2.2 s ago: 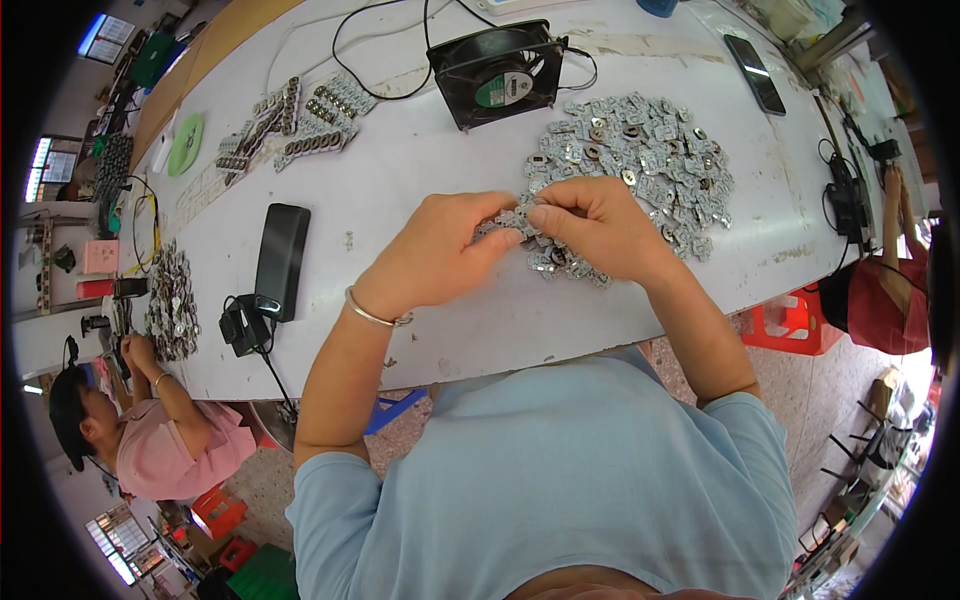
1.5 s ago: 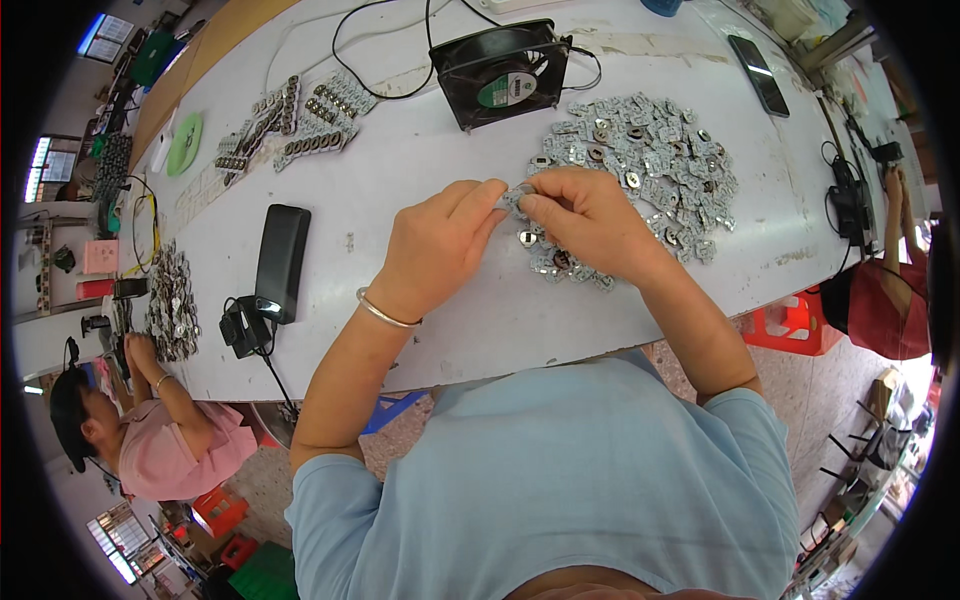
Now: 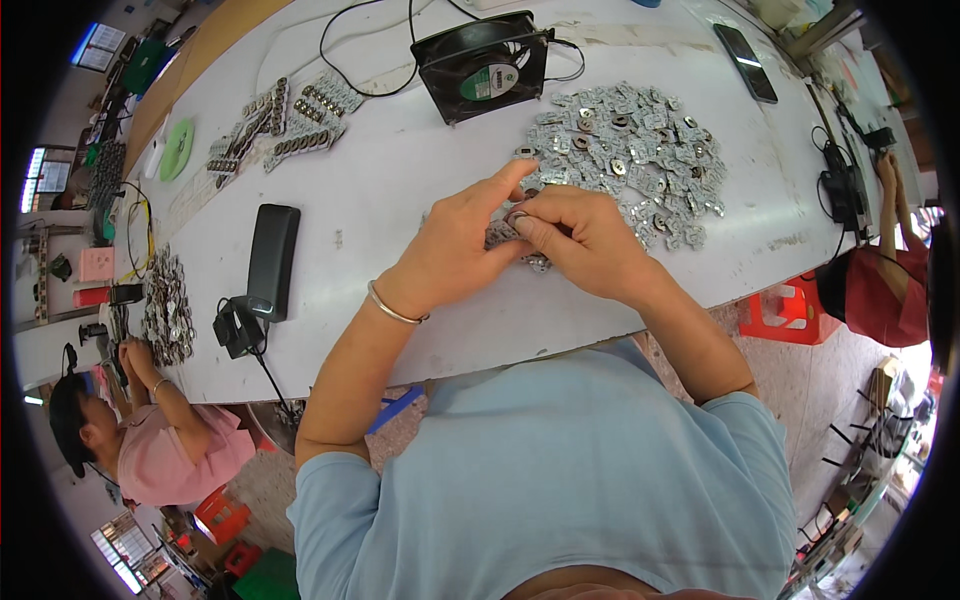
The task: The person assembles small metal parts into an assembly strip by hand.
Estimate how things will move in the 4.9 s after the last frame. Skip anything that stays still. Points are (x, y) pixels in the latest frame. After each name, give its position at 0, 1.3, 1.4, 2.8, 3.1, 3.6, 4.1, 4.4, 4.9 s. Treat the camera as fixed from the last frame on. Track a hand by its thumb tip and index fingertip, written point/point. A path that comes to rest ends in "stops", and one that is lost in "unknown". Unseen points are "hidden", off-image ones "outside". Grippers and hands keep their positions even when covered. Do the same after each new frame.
strip of silver metal parts: (499, 234) hidden hidden (484, 232) (479, 224) (459, 198) hidden hidden hidden
small rounded metal piece: (514, 217) (505, 177) (499, 168) (498, 218) (496, 200) (509, 173) (498, 170) (494, 163) (478, 128)
left hand: (521, 243)/(533, 160) (478, 194)/(485, 170) (468, 180)/(479, 157) (512, 247)/(528, 161) (507, 241)/(512, 173) (463, 202)/(480, 196) (466, 185)/(475, 161) (468, 183)/(475, 157) (450, 148)/(448, 125)
right hand: (526, 228)/(521, 225) (511, 187)/(520, 199) (504, 176)/(514, 189) (508, 227)/(510, 232) (505, 215)/(510, 222) (508, 195)/(509, 211) (506, 178)/(514, 187) (503, 170)/(508, 180) (484, 134)/(497, 147)

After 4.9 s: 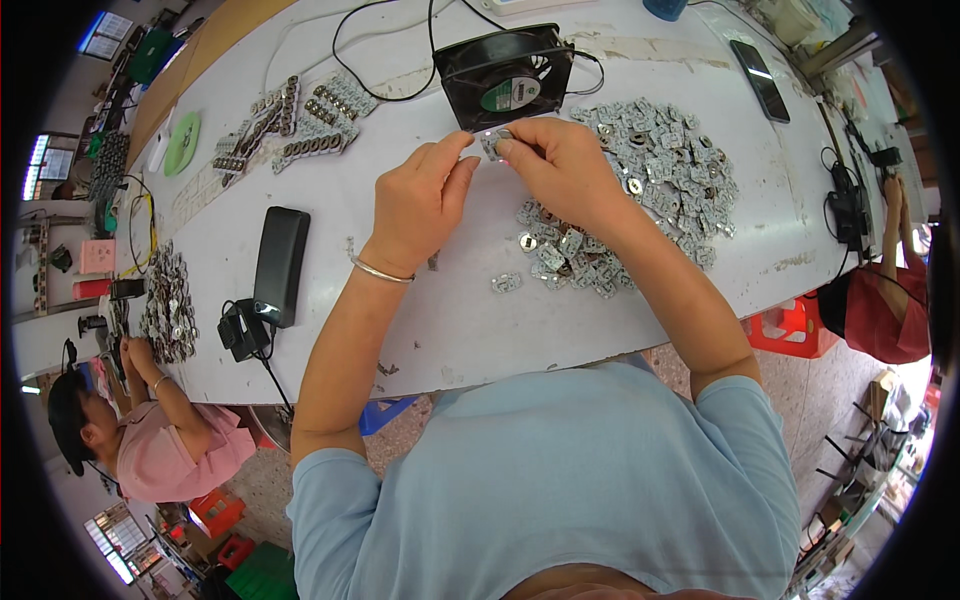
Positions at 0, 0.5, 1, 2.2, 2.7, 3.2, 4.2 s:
strip of silver metal parts: hidden hidden (510, 224) hidden hidden hidden (491, 244)
small rounded metal piece: (498, 141) (505, 144) (538, 209) (527, 200) (513, 187) (498, 142) (510, 232)
left hand: (469, 160)/(469, 136) (485, 174)/(480, 153) (494, 233)/(528, 176) (479, 222)/(493, 225) (484, 201)/(497, 174) (480, 166)/(476, 141) (483, 259)/(534, 169)
right hand: (505, 148)/(516, 160) (507, 150)/(520, 170) (552, 219)/(541, 210) (523, 228)/(523, 241) (518, 196)/(525, 210) (501, 150)/(510, 161) (521, 237)/(516, 242)

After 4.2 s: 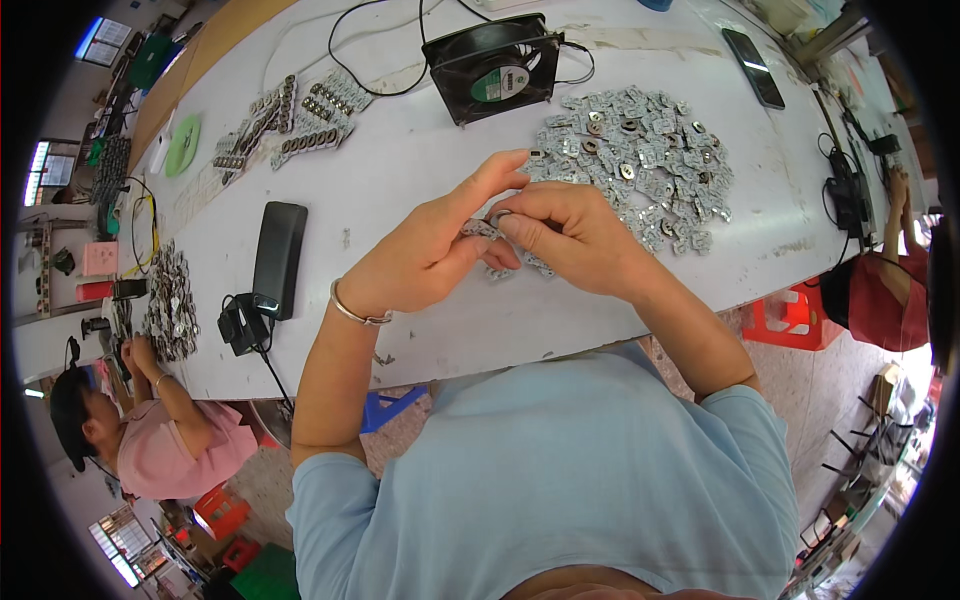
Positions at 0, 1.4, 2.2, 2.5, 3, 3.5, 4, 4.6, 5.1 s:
strip of silver metal parts: (312, 141) (312, 141) (312, 141) (316, 141) (315, 149) (447, 220) (471, 234) (484, 235) (480, 253)
small rounded metal piece: (499, 217) (488, 143) (548, 201) (640, 192) (626, 197) (539, 195) (519, 213) (509, 225) (509, 227)
left hand: (473, 245)/(520, 153) (463, 171)/(458, 145) (519, 233)/(519, 217) (328, 155)/(329, 125) (316, 160)/(314, 132) (438, 231)/(457, 233) (471, 247)/(473, 259) (486, 251)/(477, 269) (479, 255)/(487, 261)
right hand: (510, 222)/(506, 227) (492, 147)/(497, 163) (554, 207)/(548, 198) (642, 202)/(635, 190) (630, 207)/(624, 196) (550, 206)/(535, 199) (521, 226)/(516, 237) (509, 238)/(525, 253) (510, 236)/(515, 257)

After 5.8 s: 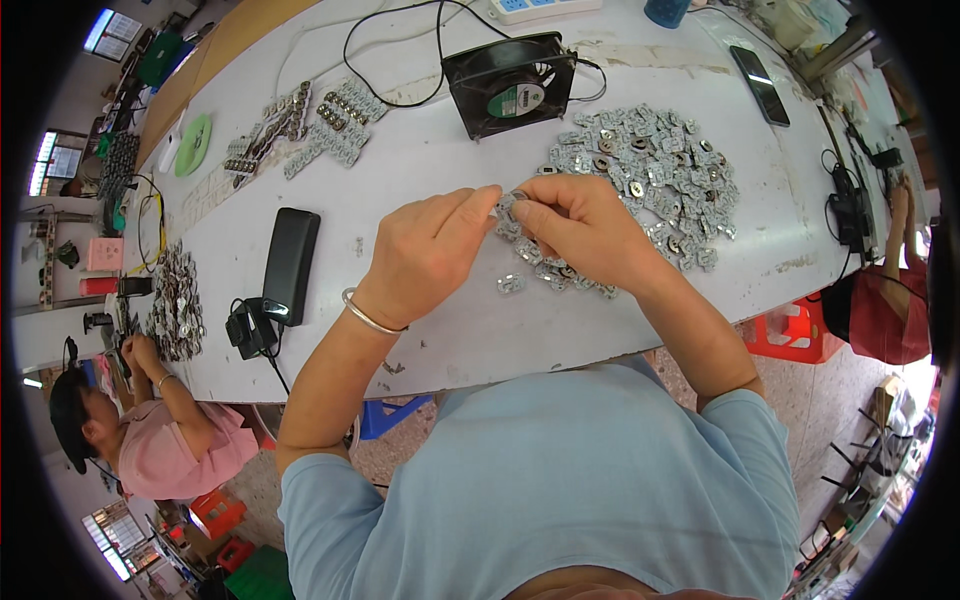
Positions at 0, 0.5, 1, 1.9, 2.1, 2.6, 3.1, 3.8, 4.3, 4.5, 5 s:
strip of silver metal parts: hidden hidden (463, 218) (507, 233) (509, 230) hidden hidden hidden (514, 261) (509, 242) (503, 236)
small rounded metal piece: (514, 201) (492, 148) (510, 181) (524, 216) (520, 219) (523, 187) (508, 154) (553, 238) (516, 242) (521, 225) (524, 226)
left hand: (478, 216)/(495, 189) (462, 168)/(463, 141) (491, 208)/(489, 185) (523, 244)/(527, 208) (506, 242)/(496, 257) (485, 204)/(496, 183) (481, 171)/(485, 149) (524, 259)/(530, 228) (536, 272)/(550, 176) (529, 258)/(536, 188) (512, 254)/(492, 273)
right hand: (519, 213)/(532, 232) (496, 155)/(506, 171) (519, 195)/(527, 209) (529, 229)/(536, 236) (527, 226)/(534, 238) (525, 196)/(528, 217) (511, 164)/(521, 180) (558, 241)/(560, 243) (523, 254)/(524, 255) (529, 239)/(533, 246) (529, 236)/(535, 251)

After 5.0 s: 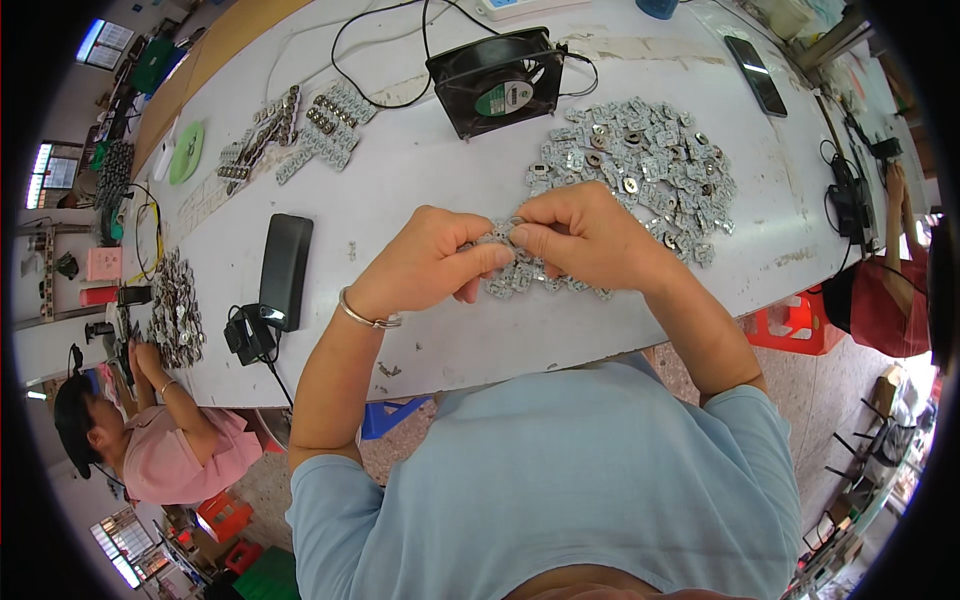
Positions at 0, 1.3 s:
small rounded metal piece: (514, 226) (489, 169)
left hand: (503, 255)/(484, 274) (458, 183)/(470, 154)
right hand: (520, 237)/(526, 251) (493, 174)/(508, 192)

